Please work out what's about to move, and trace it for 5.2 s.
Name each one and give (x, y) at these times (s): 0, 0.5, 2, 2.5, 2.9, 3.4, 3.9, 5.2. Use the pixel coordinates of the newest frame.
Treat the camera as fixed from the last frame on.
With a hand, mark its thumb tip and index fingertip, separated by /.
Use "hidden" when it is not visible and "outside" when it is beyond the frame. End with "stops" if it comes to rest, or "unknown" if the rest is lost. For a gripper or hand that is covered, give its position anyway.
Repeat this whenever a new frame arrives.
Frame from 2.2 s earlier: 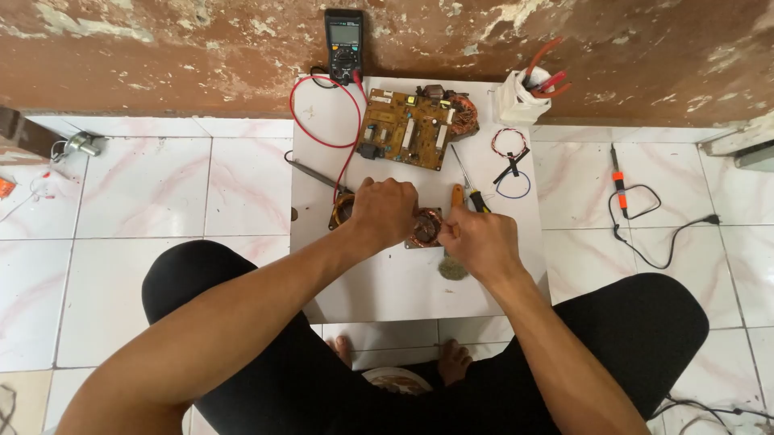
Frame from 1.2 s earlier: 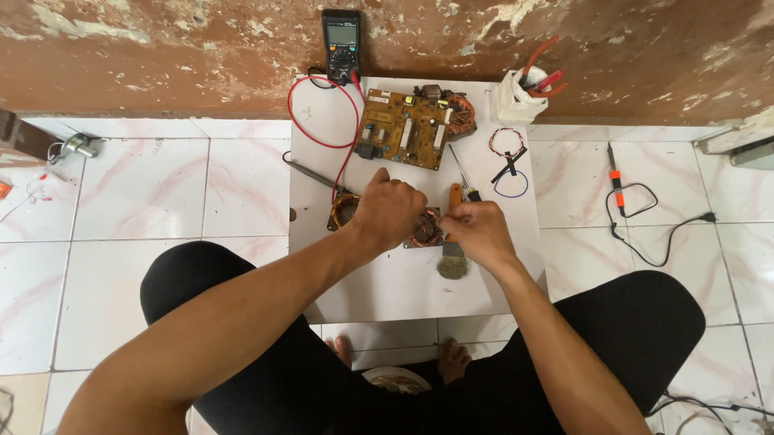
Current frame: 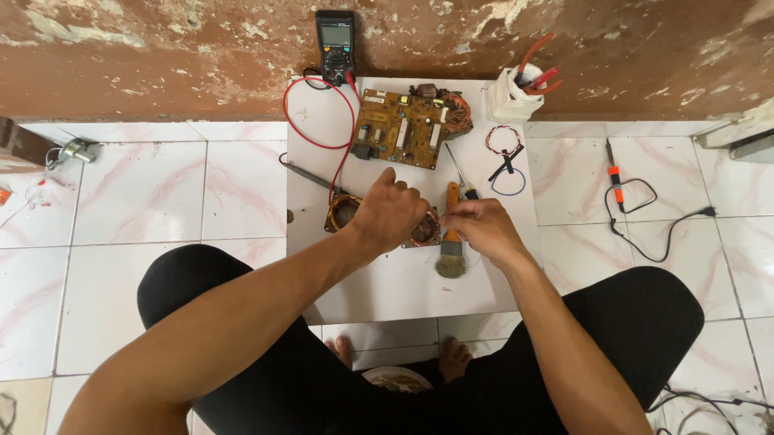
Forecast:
left hand: (405, 211)/(406, 212) (401, 209)/(393, 203) (397, 145)/(397, 152) (370, 136)/(368, 149) (368, 133)/(354, 146) (351, 137)/(343, 147) (373, 123)/(376, 133) (412, 248)/(421, 188)
right hand: (443, 221)/(445, 222) (463, 236)/(459, 224) (484, 213)/(475, 208) (477, 203)/(471, 198) (475, 228)/(469, 219) (474, 224)/(467, 224) (453, 205)/(450, 228) (481, 190)/(478, 224)

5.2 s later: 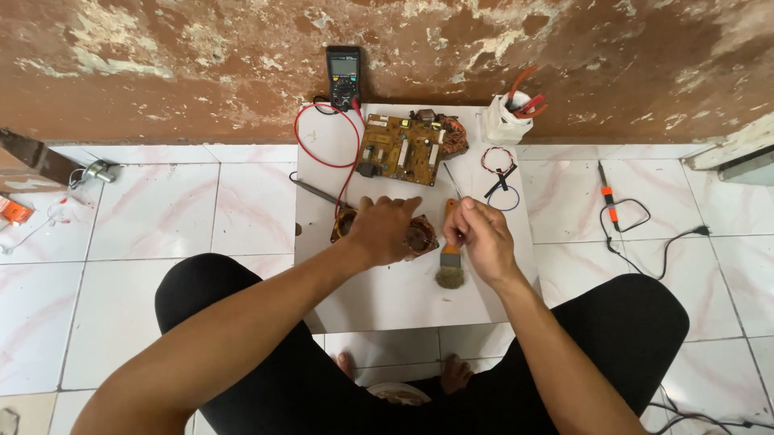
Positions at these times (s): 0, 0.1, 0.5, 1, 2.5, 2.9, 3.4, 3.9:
left hand: (407, 257)/(415, 202) (409, 256)/(422, 207) (414, 257)/(414, 221) (414, 256)/(414, 224) (416, 256)/(413, 219) (405, 259)/(417, 230) (402, 246)/(414, 221) (406, 248)/(424, 222)
right hand: (468, 200)/(467, 232) (469, 199)/(470, 232) (498, 203)/(509, 239) (515, 221)/(528, 250) (587, 186)/(590, 221) (648, 182)/(633, 201) outside/(739, 211) (674, 178)/(633, 184)

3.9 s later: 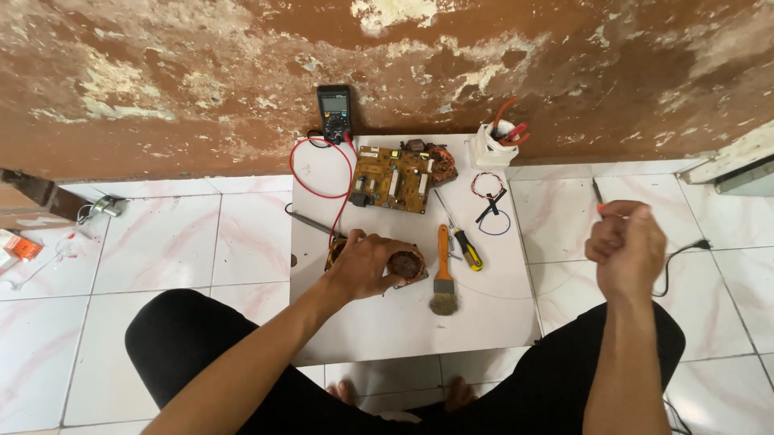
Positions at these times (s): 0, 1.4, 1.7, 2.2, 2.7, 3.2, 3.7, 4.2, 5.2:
left hand: (396, 280)/(412, 253) (415, 294)/(425, 259) (414, 292)/(425, 258) (413, 292)/(421, 258) (411, 293)/(419, 256) (409, 296)/(410, 256) (407, 290)/(419, 252) (404, 285)/(410, 250) (406, 283)/(404, 258)
right hand: (648, 204)/(610, 211) (506, 285)/(513, 281) (509, 285)/(521, 274) (621, 184)/(630, 173) (583, 181)/(596, 176) (481, 249)/(480, 275) (441, 223)/(440, 218) (472, 212)/(458, 204) (436, 264)/(439, 269)

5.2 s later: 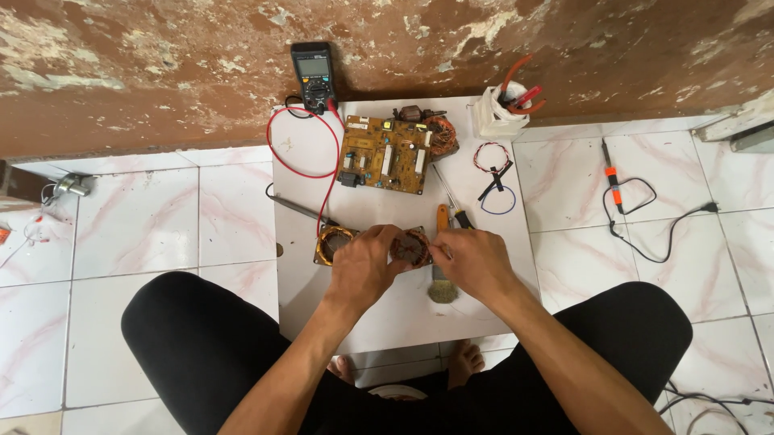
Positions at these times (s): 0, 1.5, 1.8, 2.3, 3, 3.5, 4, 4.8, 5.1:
left hand: (403, 268)/(400, 240) (397, 255)/(395, 248) (397, 254)/(395, 249) (400, 253)/(400, 255) (394, 249)/(397, 249) (391, 250)/(395, 247) (397, 251)/(397, 253) (397, 248)/(394, 247) (408, 265)/(400, 234)
right hand: (436, 246)/(439, 252) (430, 247)/(436, 252) (428, 250)/(424, 252) (430, 247)/(423, 250) (435, 251)/(429, 246) (436, 246)/(432, 243) (437, 250)/(434, 247) (437, 249)/(434, 240) (453, 245)/(447, 246)

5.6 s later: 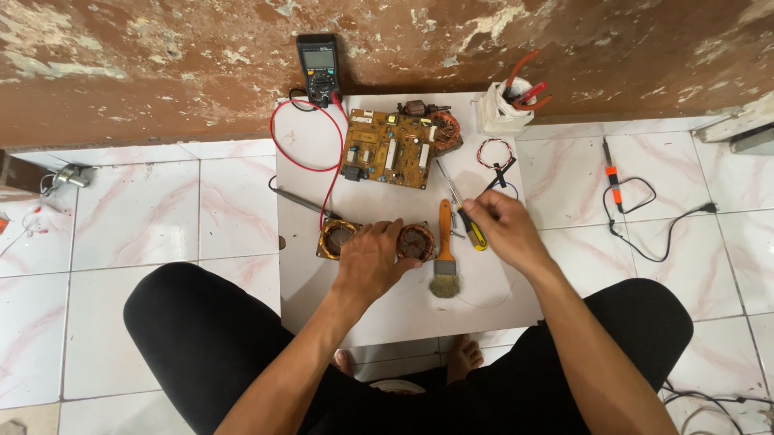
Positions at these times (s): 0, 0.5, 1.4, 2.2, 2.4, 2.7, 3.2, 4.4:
square motor stator with reddish copper windings: (414, 243) (414, 242) (417, 254) (420, 254) (419, 256) (420, 255) (418, 257) (415, 226)
left hand: (416, 264)/(399, 222) (415, 266)/(400, 225) (408, 276)/(415, 232) (401, 267)/(421, 232) (400, 266)/(424, 226) (417, 285)/(420, 240) (426, 278)/(421, 247) (416, 255)/(416, 203)
right hand: (465, 206)/(465, 219) (428, 234)/(428, 245) (436, 230)/(435, 236) (438, 233)/(437, 240) (434, 236)/(432, 245) (432, 236)/(430, 246) (434, 220)/(434, 234) (458, 210)/(480, 228)

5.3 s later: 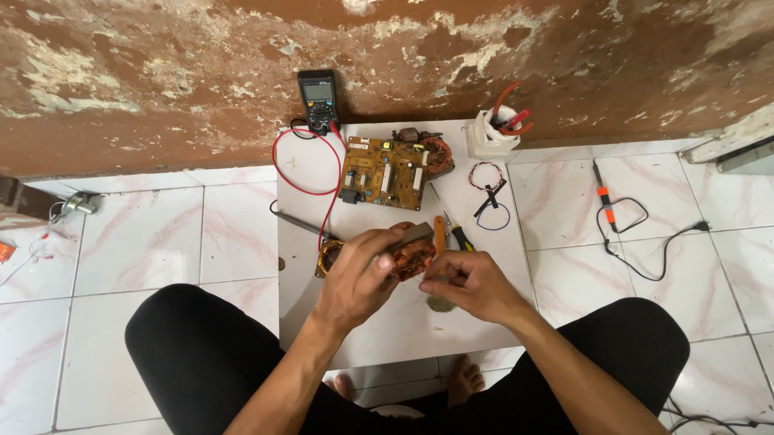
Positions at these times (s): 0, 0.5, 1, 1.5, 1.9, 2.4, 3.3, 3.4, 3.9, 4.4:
square motor stator with reddish copper windings: (409, 251) (417, 264) (404, 258) (395, 254) (397, 256) (399, 258) (410, 269) (410, 270) (407, 273) (403, 273)
left hand: (406, 262)/(394, 252) (410, 287)/(415, 295) (422, 287)/(359, 213) (399, 267)/(370, 222) (357, 234)/(392, 233) (376, 241)/(387, 240) (414, 255)/(394, 262) (414, 255)/(393, 265) (403, 286)/(415, 269) (402, 287)/(402, 283)
right hand: (427, 290)/(430, 284) (426, 287)/(440, 291) (448, 290)/(438, 289) (435, 282)/(433, 286) (440, 274)/(437, 280) (442, 266)/(439, 274) (437, 254)/(435, 267) (434, 257)/(434, 269) (426, 271)/(424, 282) (465, 250)/(464, 285)

